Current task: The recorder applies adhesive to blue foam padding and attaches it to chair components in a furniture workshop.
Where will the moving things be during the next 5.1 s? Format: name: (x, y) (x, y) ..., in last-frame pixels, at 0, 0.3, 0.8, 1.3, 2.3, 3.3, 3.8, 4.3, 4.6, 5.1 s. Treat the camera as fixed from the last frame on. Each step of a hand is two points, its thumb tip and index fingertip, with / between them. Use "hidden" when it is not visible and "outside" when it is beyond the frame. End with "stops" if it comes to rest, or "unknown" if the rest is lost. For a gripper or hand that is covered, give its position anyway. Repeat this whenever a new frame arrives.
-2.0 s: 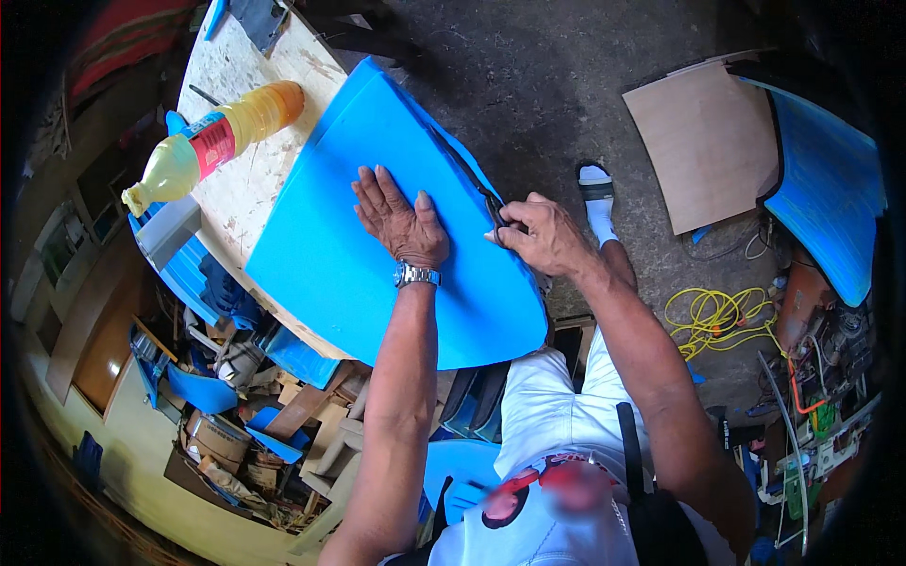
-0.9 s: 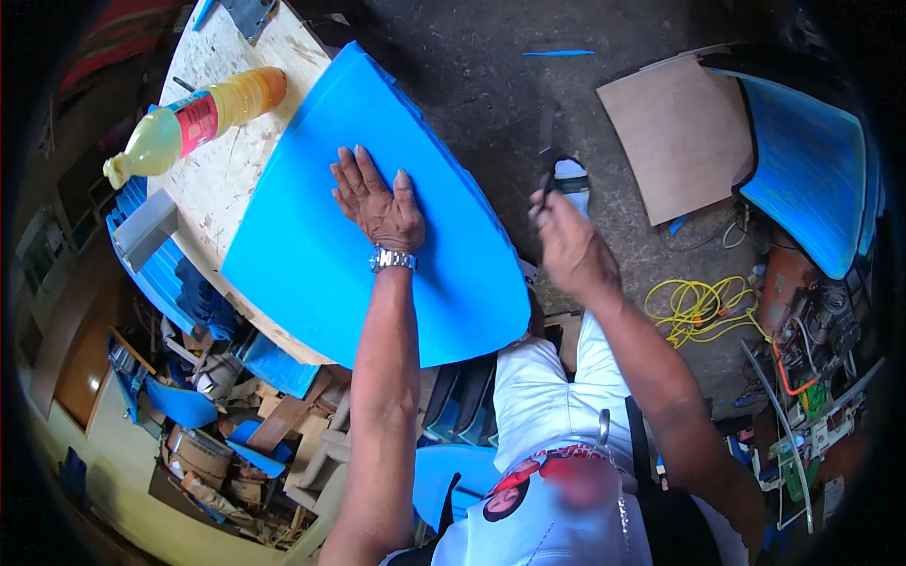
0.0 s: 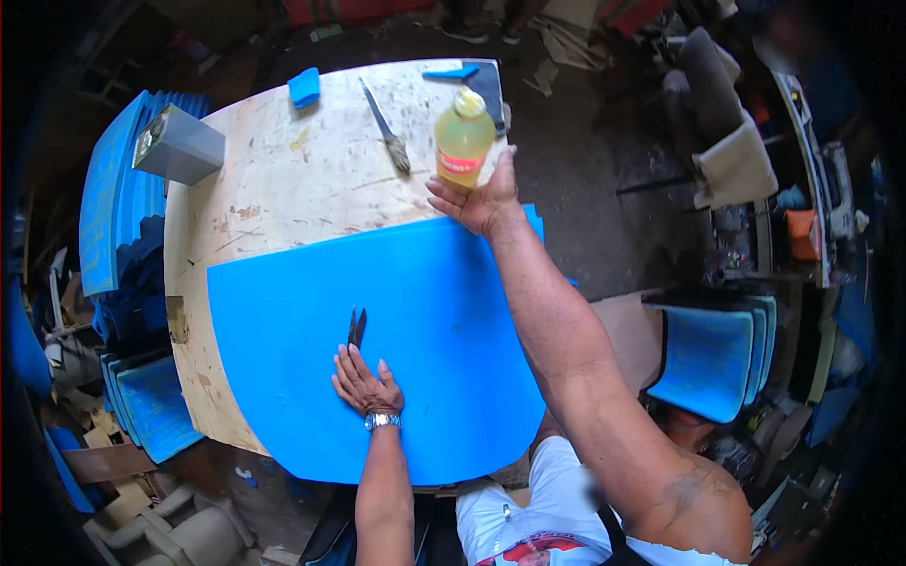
plastic bottle of yellow adhesive: (463, 144) (441, 159) (865, 368) (648, 370) (707, 293) (632, 222) (625, 241) (630, 325) (618, 268) (614, 268)
left hand: (379, 362)/(348, 347) (385, 364)/(355, 348) (380, 351)/(349, 335) (460, 315)/(423, 293) (493, 267)/(467, 230) (499, 272)/(473, 237) (494, 276)/(469, 240) (494, 344)/(478, 310) (502, 342)/(484, 308) (503, 341)/(484, 307)
right hand: (510, 146)/(446, 164) (478, 143)/(447, 150) (837, 380)/(865, 332) (608, 371)/(630, 351) (663, 296)/(669, 279) (602, 220)/(604, 213) (593, 246)/(589, 238) (605, 335)/(603, 322) (594, 264)/(592, 255) (597, 264)/(591, 260)

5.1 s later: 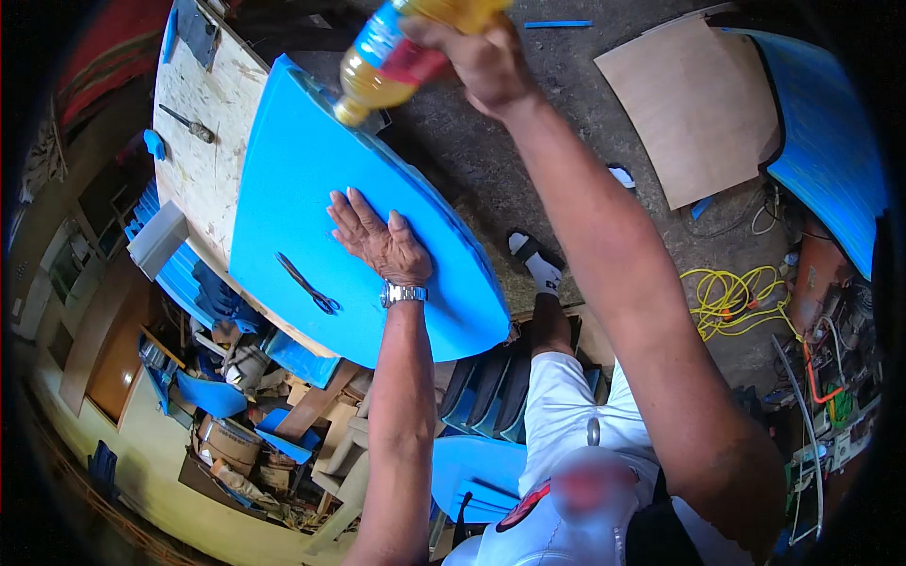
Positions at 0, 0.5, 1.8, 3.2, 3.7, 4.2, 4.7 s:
plastic bottle of yellow adhesive: (418, 35) (437, 52) (621, 220) (579, 211) (642, 259) (585, 254) (595, 272)
right hand: (425, 36)/(422, 33) (414, 72)/(417, 65) (642, 233)/(623, 195) (535, 258)/(538, 220) (598, 277)/(605, 242) (554, 283)/(556, 244) (564, 290)/(565, 259)

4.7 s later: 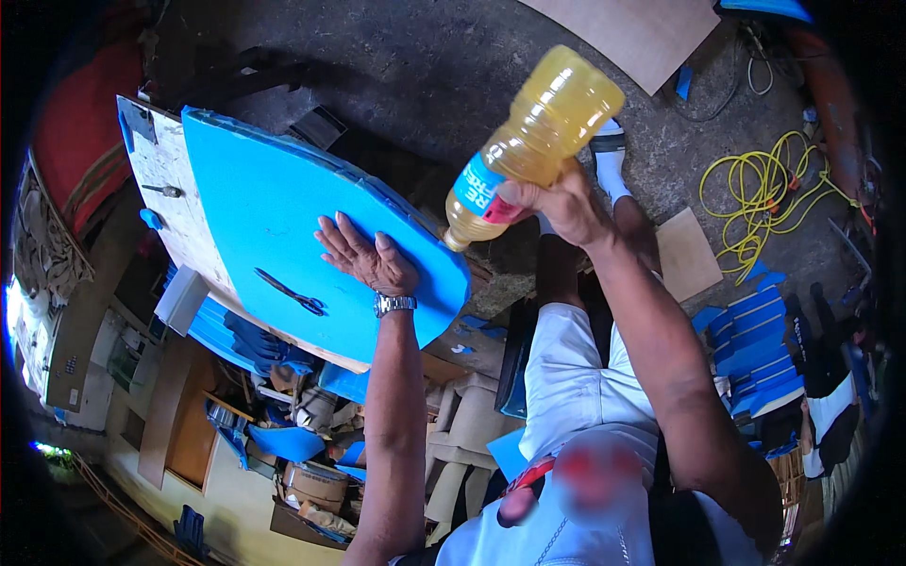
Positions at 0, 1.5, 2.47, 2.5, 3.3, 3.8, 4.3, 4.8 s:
plastic bottle of yellow adhesive: (531, 146) (573, 220) (582, 251) (592, 248) (564, 294) (530, 301) (513, 284) (439, 164)
stack of blue foam sheets: (323, 236) (323, 236) (323, 236) (323, 236) (357, 194) (376, 181) (374, 191) (358, 177)
left hand: (381, 234)/(335, 216) (372, 220)/(326, 201) (373, 218)/(326, 199) (376, 216)/(328, 197) (298, 331)/(312, 334) (327, 319)/(338, 319) (350, 336)/(358, 325) (383, 340)/(389, 348)
right hand: (494, 180)/(488, 146) (547, 247)/(544, 213) (547, 269)/(548, 231) (559, 278)/(560, 240) (603, 317)/(569, 279) (560, 325)/(529, 280) (541, 309)/(510, 254) (481, 166)/(430, 125)

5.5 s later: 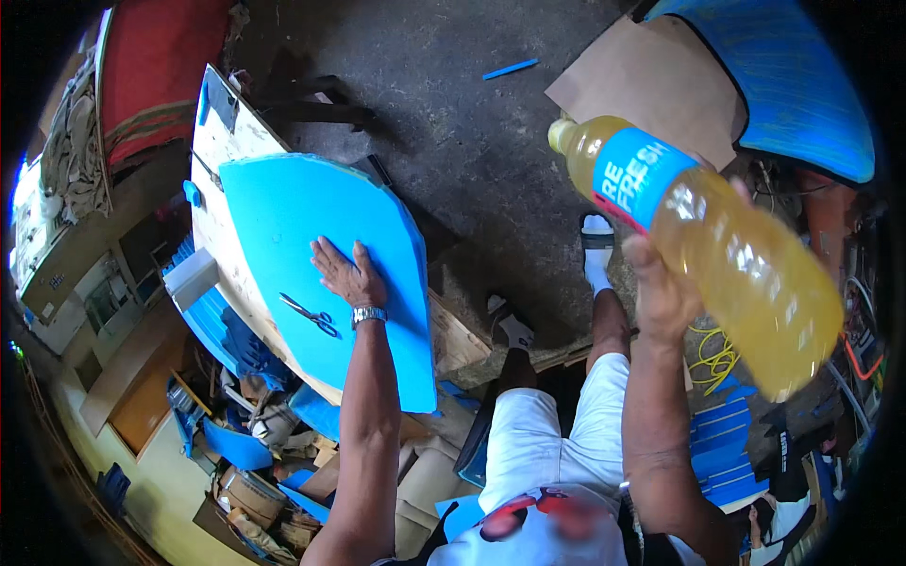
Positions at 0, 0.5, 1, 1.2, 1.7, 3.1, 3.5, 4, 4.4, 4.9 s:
plastic bottle of yellow adhesive: (701, 243) (571, 170) (575, 161) (542, 158) (494, 154) (522, 215) (519, 286) (526, 289) (527, 273) (527, 303)
left hand: (360, 241)/(318, 238) (364, 248)/(321, 240) (352, 249)/(316, 251) (356, 250)/(325, 236) (381, 249)/(340, 227) (367, 250)/(334, 227) (368, 234)/(338, 212) (364, 237)/(335, 214) (357, 239)/(330, 215) (364, 230)/(336, 207)
right hand: (632, 236)/(726, 178) (529, 203)/(554, 142) (536, 197)/(565, 130) (496, 205)/(529, 127) (468, 181)/(471, 160) (494, 245)/(508, 198) (498, 297)/(509, 266) (501, 300)/(522, 266) (505, 290)/(511, 261) (527, 315)/(527, 286)

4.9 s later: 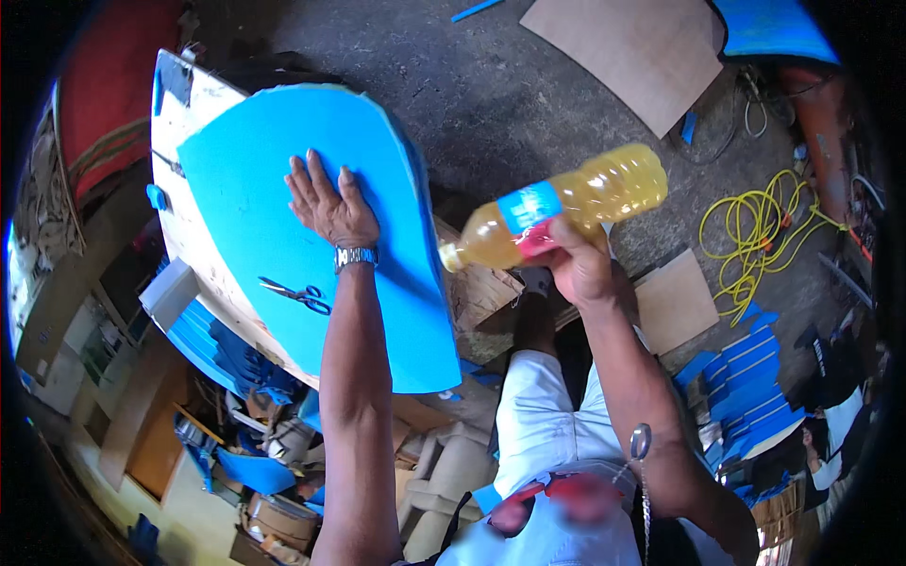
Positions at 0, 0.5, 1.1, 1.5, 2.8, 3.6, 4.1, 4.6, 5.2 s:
plastic bottle of yellow adhesive: (556, 211) (534, 240) (506, 232) (475, 61) (557, 56) (518, 92) (512, 223) (509, 234) (504, 238)
stack of blue foam sheets: (323, 233) (374, 207) (388, 216) (368, 230) (331, 245) (337, 254) (357, 243) (367, 235) (363, 243)
left hand: (344, 172)/(308, 154) (329, 359)/(323, 378) (378, 375)/(389, 365) (427, 370)/(443, 355) (375, 233)/(333, 226) (322, 302)/(304, 299) (330, 361)/(337, 363) (320, 368)/(326, 357) (314, 379)/(318, 375)
right hand: (561, 222)/(550, 194) (580, 254)/(527, 225) (531, 237)/(502, 213) (521, 28)/(472, 32) (568, 59)/(547, 46) (557, 72)/(520, 73) (543, 223)/(521, 190) (530, 242)/(512, 207) (527, 250)/(505, 214)

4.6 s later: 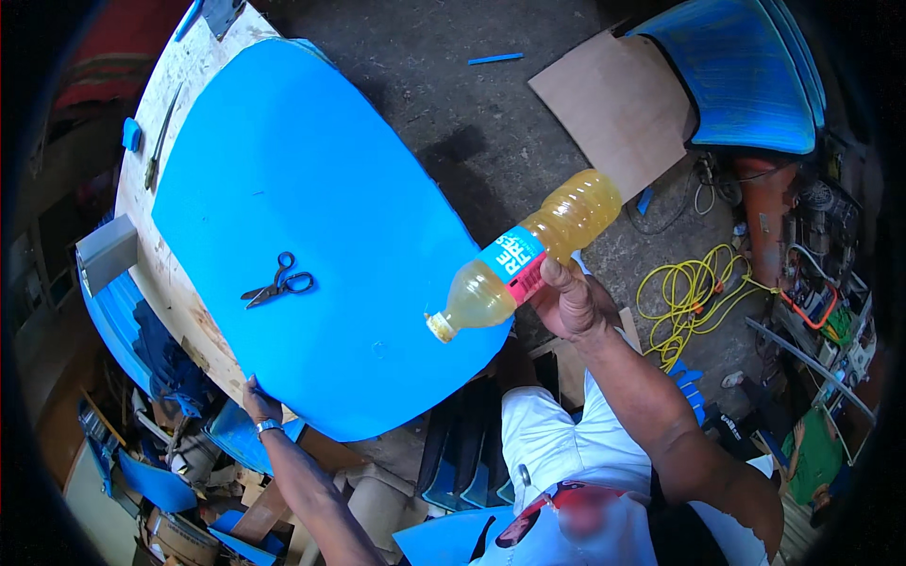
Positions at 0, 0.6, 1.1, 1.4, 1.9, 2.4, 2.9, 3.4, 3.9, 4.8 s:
plastic bottle of yellow adhesive: (527, 255) (524, 257) (526, 249) (528, 239) (524, 249) (508, 259) (497, 283) (494, 265) (658, 199) (437, 7)
stack of blue foam sheets: (328, 243) (325, 250) (322, 256) (320, 251) (316, 241) (310, 240) (324, 242) (316, 242) stops
left hand: (251, 376)/(258, 366) (245, 387)/(249, 383) (256, 383)/(262, 385) (255, 378)/(245, 383) (276, 184)/(263, 184) (262, 366)/(269, 368) (257, 366)/(255, 365) (253, 362)/(238, 367) (356, 183)/(304, 180) (381, 188)/(321, 183)
right hand: (552, 262)/(528, 233) (552, 268)/(523, 237) (554, 257)/(524, 227) (558, 243)/(523, 220) (566, 244)/(523, 225) (542, 262)/(498, 233) (499, 320)/(481, 271) (495, 296)/(478, 260) (621, 213)/(642, 169) (410, 38)/(405, 33)

